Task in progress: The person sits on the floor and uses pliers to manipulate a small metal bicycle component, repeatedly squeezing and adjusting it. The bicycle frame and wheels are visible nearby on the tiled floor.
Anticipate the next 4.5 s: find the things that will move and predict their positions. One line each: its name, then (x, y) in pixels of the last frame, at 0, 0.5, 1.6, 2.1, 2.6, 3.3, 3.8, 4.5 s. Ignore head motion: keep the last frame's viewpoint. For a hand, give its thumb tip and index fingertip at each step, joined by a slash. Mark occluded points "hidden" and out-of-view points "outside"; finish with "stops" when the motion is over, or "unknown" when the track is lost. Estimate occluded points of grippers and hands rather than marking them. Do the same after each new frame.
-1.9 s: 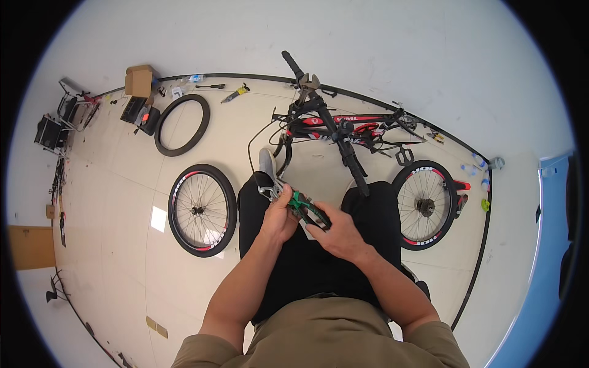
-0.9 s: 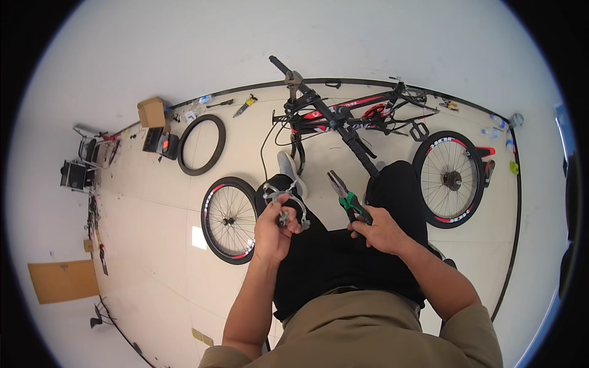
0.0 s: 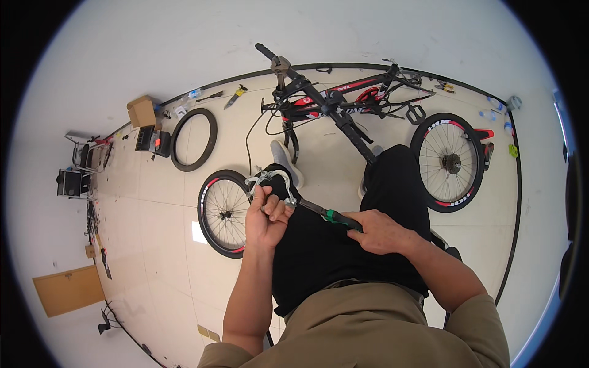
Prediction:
green and black pliers: (330, 216) (335, 208) (275, 225) (274, 230) (271, 231) (267, 235) (276, 224) (336, 194)
silver brake caliper: (272, 184) (234, 194) (233, 194) (233, 194) (229, 194) (235, 191) (238, 194) (271, 175)
left hand: (255, 187)/(268, 189) (215, 197)/(227, 194) (215, 192)/(224, 191) (223, 184)/(230, 192) (222, 182)/(229, 191) (211, 189)/(231, 188) (214, 187)/(232, 193) (268, 179)/(283, 174)
right hand: (351, 234)/(339, 217) (349, 231)/(343, 219) (292, 245)/(282, 237) (289, 251)/(281, 241) (290, 247)/(281, 242) (291, 256)/(271, 246) (303, 242)/(284, 223) (353, 228)/(336, 204)

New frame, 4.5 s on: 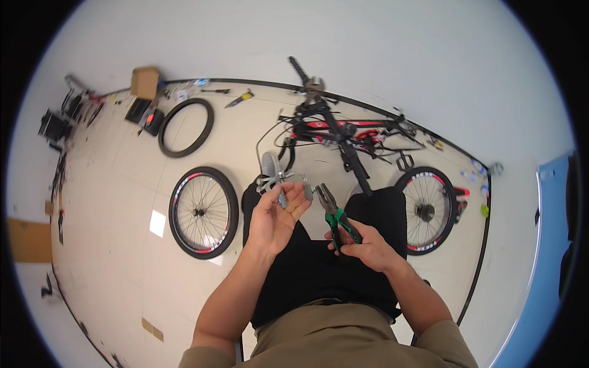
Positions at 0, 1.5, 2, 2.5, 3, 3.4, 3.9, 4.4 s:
green and black pliers: (334, 216) (339, 203) stops
silver brake caliper: (281, 184) (304, 196) stops
left hand: (277, 186)/(292, 186) (299, 212)/(305, 205) (299, 212)/(306, 204) (305, 203)/(306, 205) (315, 201)/(318, 207) stops
right hand: (344, 250)/(331, 226) (326, 204)/(327, 209) stops

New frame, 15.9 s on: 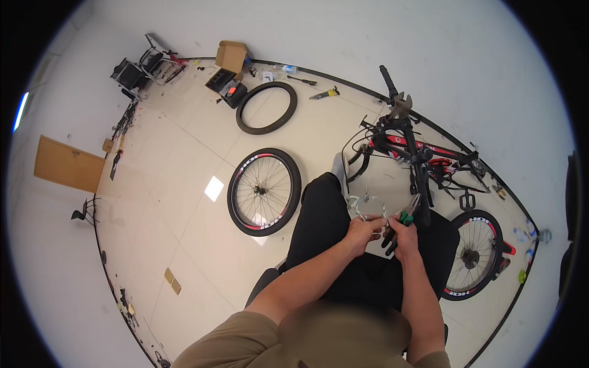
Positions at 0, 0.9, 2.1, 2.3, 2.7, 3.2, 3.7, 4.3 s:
green and black pliers: (404, 219) (399, 220) (401, 219) (401, 218) (401, 218) (400, 219) (395, 218) (390, 221)
left hand: (385, 220)/(382, 218) (376, 217)/(377, 212) (378, 222)/(378, 210) (376, 223)/(379, 211) (376, 222)/(378, 212) (377, 212)/(378, 216) (369, 209)/(368, 213) (365, 214)/(367, 219)
right hand: (391, 218)/(390, 219) (386, 217)/(383, 218) (388, 215)/(384, 212) (389, 214)/(385, 212) (388, 215)/(386, 216) (386, 216)/(385, 218) (383, 217)/(379, 215) (376, 222)/(374, 220)

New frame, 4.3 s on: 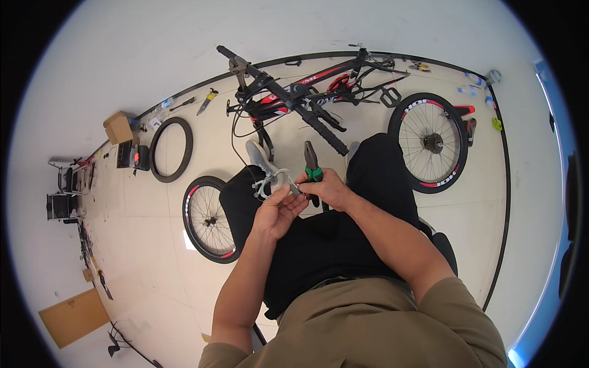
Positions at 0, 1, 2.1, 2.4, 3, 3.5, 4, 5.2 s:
silver brake caliper: (275, 181) (275, 182) (275, 180) (276, 180) (276, 181) (275, 180) (276, 182) (227, 179)
left hand: (286, 186)/(293, 187) (288, 183)/(293, 186) (287, 182)/(293, 183) (287, 182)/(295, 184) (288, 183)/(292, 184) (287, 183)/(294, 182) (287, 183)/(293, 183) (235, 166)/(250, 162)
right hand: (300, 185)/(298, 184) (301, 180)/(303, 183) (302, 180)/(303, 183) (303, 182)/(302, 183) (303, 181)/(305, 184) (304, 183)/(302, 181) (304, 184)/(302, 182) (331, 198)/(317, 183)

